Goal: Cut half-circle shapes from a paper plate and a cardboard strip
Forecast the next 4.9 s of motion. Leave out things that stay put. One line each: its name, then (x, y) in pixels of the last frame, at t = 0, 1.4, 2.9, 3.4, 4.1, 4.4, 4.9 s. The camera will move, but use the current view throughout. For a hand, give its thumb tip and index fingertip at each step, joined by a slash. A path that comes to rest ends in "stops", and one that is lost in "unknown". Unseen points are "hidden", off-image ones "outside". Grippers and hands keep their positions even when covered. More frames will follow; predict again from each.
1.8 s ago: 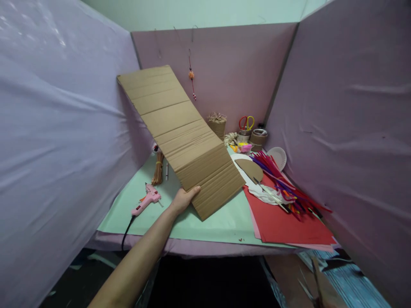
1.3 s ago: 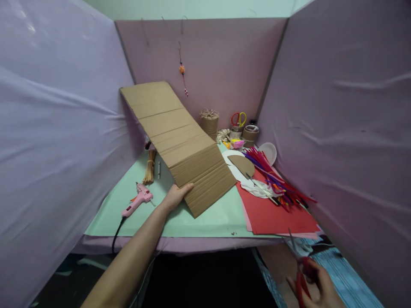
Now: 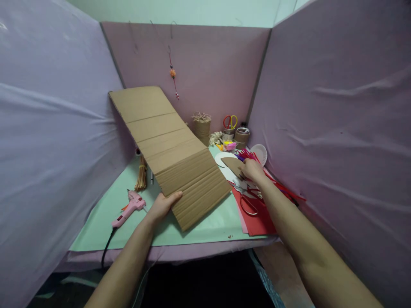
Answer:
long cardboard strip: (167, 152) (199, 167) (199, 148) stops
cardboard half-circle: (234, 166) (223, 143) (201, 196) stops
left hand: (182, 192)/(181, 185) (186, 224)/(190, 208) (197, 205)/(201, 196) (197, 205)/(202, 198) (198, 202)/(202, 200) (214, 211)/(209, 198) (196, 204)/(200, 200)
right hand: (238, 167)/(243, 164) (228, 142)/(231, 140) (212, 204)/(207, 192) stops

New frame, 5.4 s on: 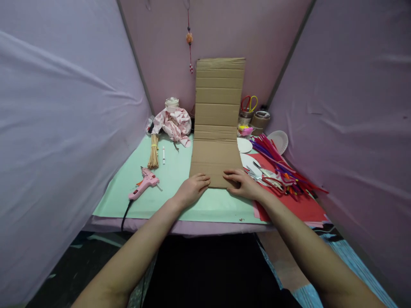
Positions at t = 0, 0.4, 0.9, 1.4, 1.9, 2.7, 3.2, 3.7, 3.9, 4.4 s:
left hand: (208, 185)/(213, 182) (208, 185)/(212, 182) (209, 184)/(213, 181) (232, 195)/(224, 178) (237, 198)/(226, 179) (210, 184)/(221, 179) (235, 199)/(223, 179) (240, 200)/(226, 176) stops
right hand: (228, 188)/(221, 178) (228, 188)/(222, 177) (235, 184)/(224, 177) (234, 184)/(225, 177) (233, 185)/(224, 178) (234, 185)/(224, 177) (234, 184)/(224, 177) (232, 184)/(223, 178) (243, 172)/(235, 165) (268, 167)/(267, 170)

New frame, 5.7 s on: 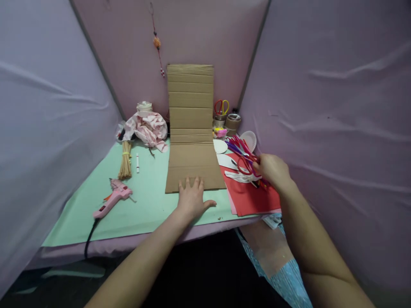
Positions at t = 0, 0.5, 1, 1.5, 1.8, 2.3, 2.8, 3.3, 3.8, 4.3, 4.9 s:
long cardboard strip: (191, 131) (191, 131) (191, 131) (192, 130) (189, 128) (187, 119) (186, 125) (195, 131) stops
cardboard half-circle: (195, 178) (196, 178) (196, 178) (195, 176) (197, 169) (196, 149) (195, 163) (194, 183) (194, 184) stops
red-handled scissors: (244, 165) (234, 161) stops
red pen: hidden hidden hidden hidden hidden (215, 162) (229, 167) (248, 173) (223, 181) (210, 181) (209, 182)
left hand: (217, 200)/(203, 178) (216, 198)/(203, 178) (204, 189)/(203, 178) (201, 187)/(202, 176) (193, 178)/(200, 170) (188, 167)/(193, 157) (189, 176)/(197, 167) (195, 192)/(200, 183) (196, 193)/(199, 183) (197, 195)/(197, 183) (205, 199)/(196, 184)
right hand: (255, 163)/(257, 164) (240, 154)/(242, 154) (227, 175)/(226, 170) (228, 166)/(230, 164) (231, 159)/(233, 158) (213, 162)/(212, 162) unknown

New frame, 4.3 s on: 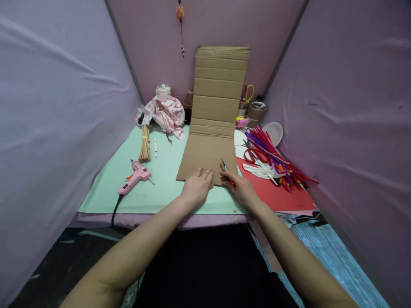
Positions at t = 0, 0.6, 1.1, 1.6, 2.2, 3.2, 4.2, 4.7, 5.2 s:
red pen: (227, 172) (226, 173) (228, 174) (228, 173) (228, 173) (229, 169) (177, 162) stops
left hand: (213, 184)/(213, 172) (221, 189)/(212, 173) (195, 181)/(204, 176) (194, 179)/(202, 176) (198, 180)/(202, 178) (225, 192)/(215, 172) (224, 193)/(214, 174) stops
right hand: (224, 181)/(220, 174) (223, 183)/(220, 175) (224, 182)/(220, 175) (224, 182)/(220, 174) (225, 182)/(221, 174) (227, 176)/(222, 170) (170, 154)/(176, 164) (170, 155)/(176, 165) (169, 157)/(175, 165)

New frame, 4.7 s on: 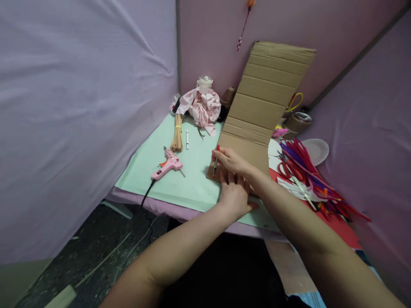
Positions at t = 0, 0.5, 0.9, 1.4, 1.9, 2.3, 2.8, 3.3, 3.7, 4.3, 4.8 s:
red pen: (216, 159) (215, 160) (217, 159) (221, 156) (229, 153) (237, 152) (247, 155) (257, 159) (261, 162) (269, 169) (274, 173)
right hand: (213, 151)/(213, 161) (211, 152)/(212, 162) (212, 151)/(214, 161) (218, 148)/(220, 157) (228, 144)/(227, 154) (237, 144)/(235, 155) (250, 147)/(243, 155) (260, 152)/(252, 160) (265, 156)/(257, 162) (271, 164)/(262, 170) (277, 168)/(268, 176)

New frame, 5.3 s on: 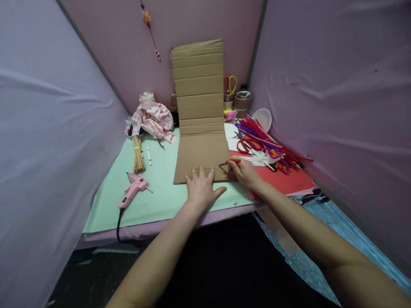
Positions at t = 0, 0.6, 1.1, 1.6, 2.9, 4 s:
cardboard half-circle: (204, 171) (204, 172) (204, 171) (204, 171) (204, 171) (206, 181)
red pen: (229, 163) (236, 172) (236, 173) (239, 177) (254, 191) (242, 179)
left hand: (226, 187)/(213, 170) (226, 186)/(213, 170) (220, 177)/(213, 172) (220, 178)/(214, 171) (220, 178)/(213, 171) (203, 192)/(208, 184)
right hand: (229, 160)/(227, 166) (233, 172)/(230, 174) (234, 174)/(231, 174) (236, 177)/(233, 179) (249, 191)/(243, 187) (239, 180)/(234, 175)

